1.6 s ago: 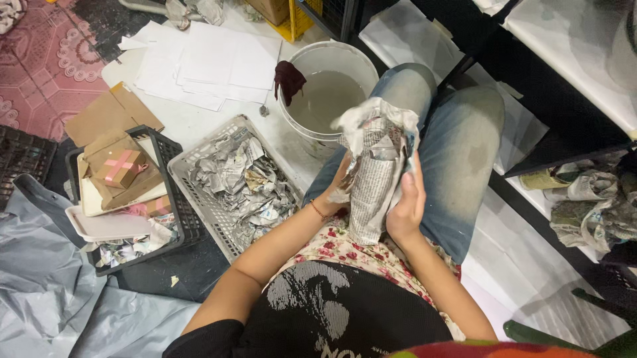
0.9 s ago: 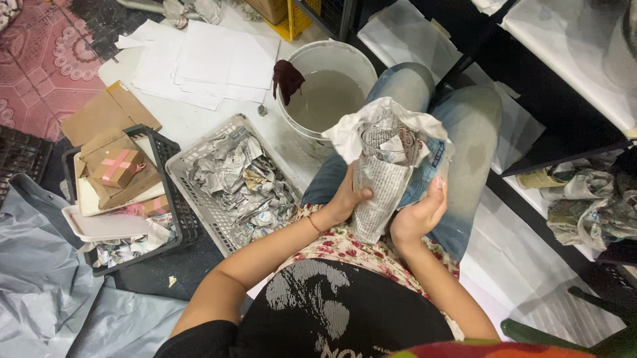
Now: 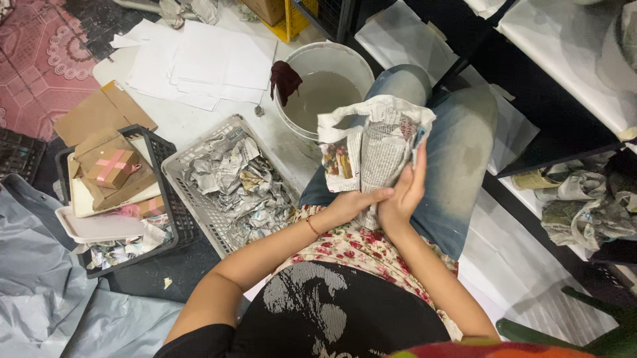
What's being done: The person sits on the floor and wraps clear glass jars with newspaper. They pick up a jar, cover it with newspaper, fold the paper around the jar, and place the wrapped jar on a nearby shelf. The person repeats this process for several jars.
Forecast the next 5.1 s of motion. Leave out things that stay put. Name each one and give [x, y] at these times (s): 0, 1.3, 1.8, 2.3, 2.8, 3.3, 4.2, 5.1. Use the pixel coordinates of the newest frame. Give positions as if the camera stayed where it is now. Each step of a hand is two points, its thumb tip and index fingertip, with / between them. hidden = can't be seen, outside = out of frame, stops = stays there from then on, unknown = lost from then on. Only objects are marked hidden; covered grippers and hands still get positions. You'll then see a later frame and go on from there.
newspaper-wrapped jar: [382, 161] [401, 156] [419, 169] [392, 187] [388, 189] [386, 184] [405, 166] [543, 171]
left hand: [384, 190]/[391, 177] [390, 210]/[373, 148] [398, 216]/[392, 144] [382, 197]/[384, 150] [385, 204]/[388, 156] [384, 194]/[387, 147] [405, 185]/[400, 134] [509, 202]/[547, 146]
right hand: [411, 165]/[422, 141] [388, 170]/[417, 137] [396, 188]/[418, 158] [418, 165]/[414, 143] [415, 179]/[410, 166] [415, 174]/[409, 159] [425, 139]/[430, 136] [520, 190]/[536, 195]

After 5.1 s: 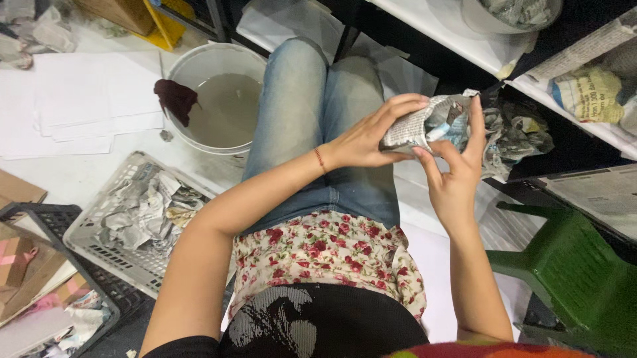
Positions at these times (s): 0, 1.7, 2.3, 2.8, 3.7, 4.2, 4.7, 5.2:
newspaper-wrapped jar: [428, 125] [442, 99] hidden hidden hidden hidden hidden hidden
crumpled newspaper strip with photo and blue text: hidden hidden hidden hidden [156, 233] [177, 191] [197, 218] [193, 217]
left hand: [411, 161]/[423, 103] [453, 94]/[449, 86] [275, 130]/[266, 111] [183, 227]/[170, 225] [177, 244]/[168, 244] [202, 219]/[200, 220] [167, 208]/[144, 196] [223, 245]/[214, 233]
right hand: [415, 149]/[429, 150] [462, 91]/[474, 74] [253, 120]/[248, 113] [190, 203]/[191, 206] [201, 205]/[201, 202] [181, 206]/[189, 196] [206, 213]/[207, 204] [207, 213]/[206, 206]

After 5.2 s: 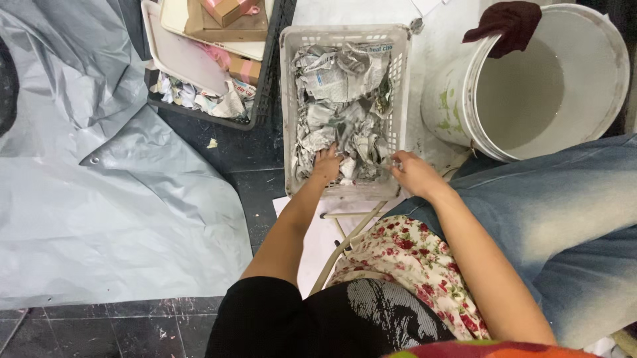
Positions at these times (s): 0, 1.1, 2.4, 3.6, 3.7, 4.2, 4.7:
newspaper sheet with large blue headline: hidden [324, 82] [374, 141] outside outside outside outside
crumpled newspaper strip with photo and blue text: [376, 151] [378, 147] [401, 160] outside outside outside outside
left hand: [340, 168]/[345, 150] [327, 106]/[328, 104] [360, 137]/[370, 123] outside outside [617, 341]/[595, 332] [582, 234]/[602, 223]
right hand: [391, 168]/[394, 156] [390, 164]/[395, 155] [428, 160]/[431, 139] outside outside outside outside

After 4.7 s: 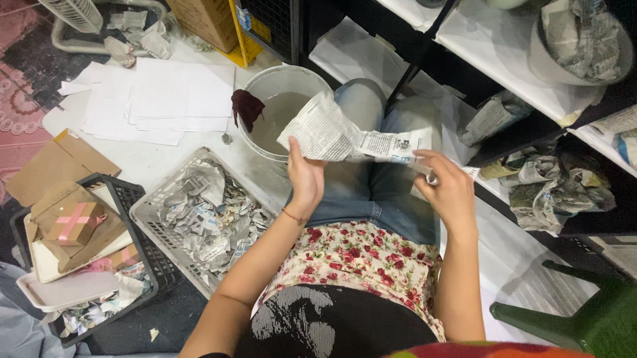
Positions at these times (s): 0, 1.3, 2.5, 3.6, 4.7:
tall clear glass jar: [430, 2] hidden [419, 132] [447, 126] [499, 133]
newspaper sheet with large blue headline: [348, 137] [443, 85] [469, 170] [486, 153] [491, 162]
crumpled newspaper strip with photo and blue text: [443, 179] [454, 116] hidden [496, 204] [522, 233]
right hand: [418, 176]/[422, 166] [473, 96]/[479, 97] [492, 201]/[502, 210] [521, 186]/[527, 192] [555, 219]/[566, 218]

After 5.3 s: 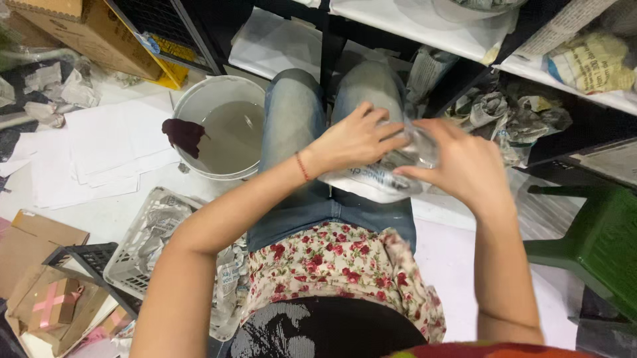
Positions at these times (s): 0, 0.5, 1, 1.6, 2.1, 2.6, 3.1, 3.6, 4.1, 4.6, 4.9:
tall clear glass jar: [403, 149] [389, 153] [384, 149] [386, 142] [393, 151] [395, 159] [403, 168] [396, 171] [392, 144] [397, 156] [395, 163]
newspaper sheet with large blue headline: [373, 177] [371, 169] [365, 168] [368, 162] [393, 153] [398, 160] [397, 168] [391, 172] [391, 148] [394, 159] [392, 178]
crumpled newspaper strip with photo and blue text: [474, 173] [486, 157] [480, 159] [474, 163] [479, 165] [484, 167] [483, 172] [482, 178] [461, 186] [444, 165] [423, 150]
left hand: [381, 154]/[405, 131] [371, 156]/[398, 128] [373, 142]/[393, 124] [369, 144]/[383, 117] [364, 163]/[393, 129] [369, 172]/[396, 133] [366, 173]/[386, 143] [371, 193]/[383, 149] [395, 174]/[383, 133] [406, 181]/[388, 143] [405, 186]/[399, 157]
right hand: [398, 168]/[420, 122] [398, 172]/[412, 122] [391, 168]/[414, 121] [386, 170]/[412, 135] [397, 175]/[427, 130] [400, 178]/[418, 138] [402, 189]/[436, 141] [404, 195]/[431, 148] [483, 181]/[517, 143] [518, 155]/[519, 142] [494, 151]/[494, 140]

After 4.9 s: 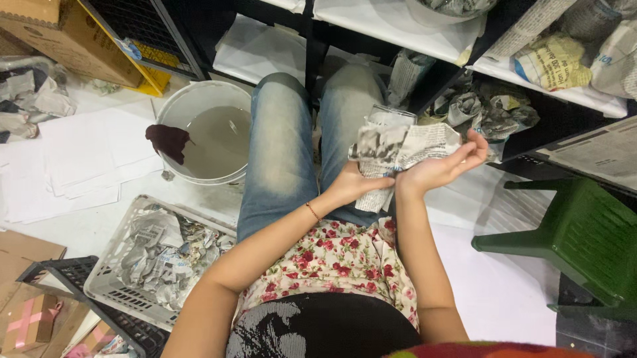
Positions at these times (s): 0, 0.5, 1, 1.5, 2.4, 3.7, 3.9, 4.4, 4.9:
tall clear glass jar: [380, 159] [377, 162] [379, 164] [377, 160] [370, 168] [361, 173] [361, 173] [356, 169] [340, 157]
newspaper sheet with large blue headline: [377, 174] [373, 182] [374, 185] [376, 165] [369, 173] [359, 179] [359, 179] [354, 175] [338, 160]
crumpled newspaper strip with photo and blue text: [406, 146] [398, 144] [417, 142] [458, 112] [436, 135] [489, 155] [461, 147] [449, 173] [428, 171]
left hand: [390, 182]/[384, 154] [365, 145]/[370, 143] [377, 159]/[372, 150] [376, 169]/[376, 148] [367, 178]/[374, 159] [338, 178]/[396, 168] [339, 173]/[392, 166] [335, 169]/[375, 173] [320, 162]/[342, 149]
right hand: [473, 146]/[472, 135] [453, 140]/[455, 131] [469, 150]/[471, 149] [469, 143]/[464, 135] [453, 147]/[445, 137] [455, 156]/[445, 141] [441, 162]/[430, 147] [434, 182]/[434, 165] [437, 179]/[436, 157]

